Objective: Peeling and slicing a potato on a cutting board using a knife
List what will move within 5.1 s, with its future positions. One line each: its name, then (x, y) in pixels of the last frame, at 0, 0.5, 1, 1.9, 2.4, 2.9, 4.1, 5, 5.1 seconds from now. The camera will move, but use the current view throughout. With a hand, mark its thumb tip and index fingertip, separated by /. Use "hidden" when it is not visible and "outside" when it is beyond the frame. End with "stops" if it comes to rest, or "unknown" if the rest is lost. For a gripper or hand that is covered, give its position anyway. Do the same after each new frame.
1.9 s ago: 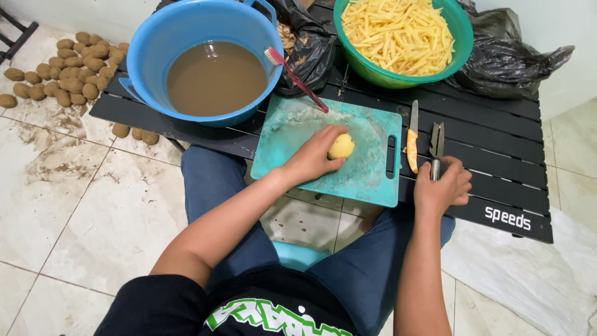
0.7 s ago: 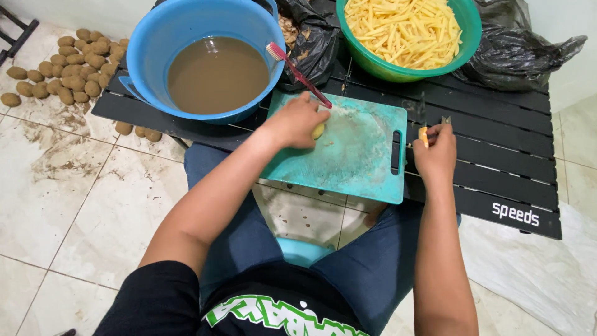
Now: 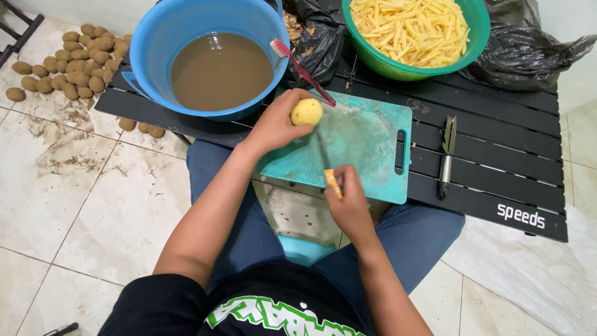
peeled potato: (306, 112) (326, 136) (347, 137) (346, 138) (345, 139) (349, 137) (350, 138) (345, 138) (345, 138)
orange-handled knife: (328, 168) (376, 165) (388, 160) (360, 144) (358, 148) (372, 121) (370, 117) (370, 127) (361, 136)
left hand: (312, 131)/(311, 98) (323, 153)/(335, 125) (347, 154)/(352, 125) (347, 153)/(344, 130) (348, 154)/(343, 131) (345, 150)/(349, 130) (291, 147)/(295, 143) (344, 146)/(341, 128) (345, 148)/(341, 131)
right hand: (331, 187)/(337, 177) (377, 181)/(382, 174) (389, 178)/(397, 169) (368, 164)/(367, 147) (365, 169)/(368, 152) (368, 139)/(380, 131) (363, 131)/(368, 131) (374, 145)/(377, 134) (369, 157)/(372, 142)

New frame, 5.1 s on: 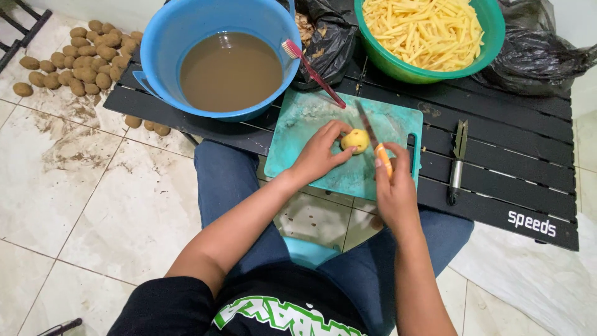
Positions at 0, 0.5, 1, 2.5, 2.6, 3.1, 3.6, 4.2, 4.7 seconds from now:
peeled potato: (355, 141) (356, 141) (356, 141) (356, 141) (356, 141) (356, 141) (356, 141) (347, 138) (340, 135)
orange-handled knife: (374, 141) (368, 147) (367, 148) (363, 152) (364, 151) (363, 154) (360, 150) (362, 168) (395, 203)
left hand: (356, 151)/(352, 134) (357, 152)/(351, 135) (388, 91)/(386, 78) (414, 80)/(409, 99) (415, 80)/(409, 103) (415, 86)/(406, 110) (403, 90)/(401, 107) (384, 145)/(378, 143) (355, 133)/(358, 114)
right hand: (381, 162)/(384, 147) (372, 169)/(373, 153) (370, 174)/(371, 153) (363, 176)/(366, 152) (365, 176)/(367, 152) (363, 179)/(366, 155) (358, 181)/(362, 161) (361, 187)/(365, 167) (401, 221)/(400, 209)

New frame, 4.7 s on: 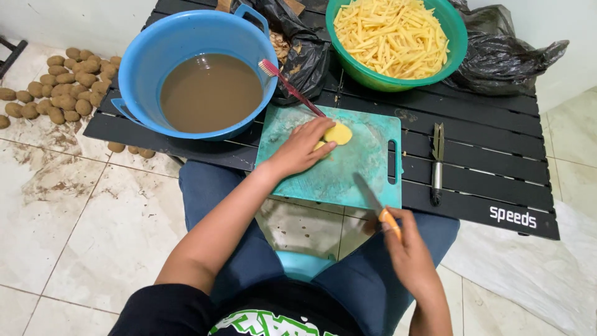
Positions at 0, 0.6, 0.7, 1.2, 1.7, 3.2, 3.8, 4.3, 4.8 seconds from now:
peeled potato: (320, 146) (318, 159) (317, 156) hidden hidden (331, 153) (331, 153) (345, 163) (345, 162)
orange-handled knife: (379, 207) (388, 188) (388, 190) (388, 195) (392, 195) (387, 195) (386, 195) (385, 193) (366, 177)
left hand: (334, 143)/(336, 124) (319, 148)/(318, 131) (324, 151)/(325, 139) (331, 162)/(331, 146) (328, 148)/(322, 145) (329, 166)/(338, 141) (328, 165)/(336, 145) (336, 164)/(360, 154) (349, 180)/(346, 152)
right hand: (386, 225)/(384, 213) (390, 207)/(396, 197) (387, 209)/(393, 200) (386, 213)/(393, 205) (390, 213)/(398, 207) (383, 215)/(391, 209) (384, 213)/(390, 207) (382, 213)/(389, 204) (370, 193)/(369, 177)

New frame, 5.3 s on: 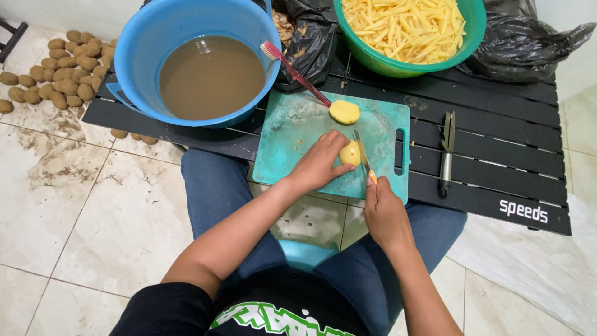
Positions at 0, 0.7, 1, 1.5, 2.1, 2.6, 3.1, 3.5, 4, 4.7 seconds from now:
orange-handled knife: (368, 166) (363, 166) (369, 192) (381, 176) (389, 185) (365, 171) (364, 172) (361, 171) (365, 195) (364, 173)
right hand: (370, 180)/(370, 195) (363, 179)/(363, 192) (370, 208)/(369, 223) (384, 196)/(380, 201) (395, 200)/(388, 200) (372, 187)/(369, 187) (362, 181)/(362, 198) (360, 182)/(359, 198) (367, 207)/(364, 223) (365, 187)/(365, 202)

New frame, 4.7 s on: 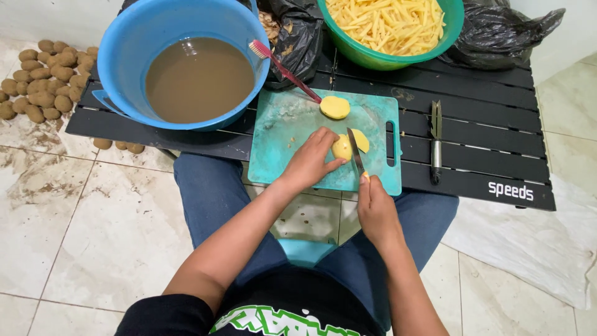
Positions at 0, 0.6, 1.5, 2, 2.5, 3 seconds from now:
orange-handled knife: (360, 165) (357, 164) (354, 161) (353, 160) (367, 190) (361, 165)
right hand: (362, 179)/(362, 194) (357, 178)/(360, 193) (353, 168)/(353, 179) (352, 172)/(353, 181) (370, 201)/(371, 219) (360, 178)/(367, 195)

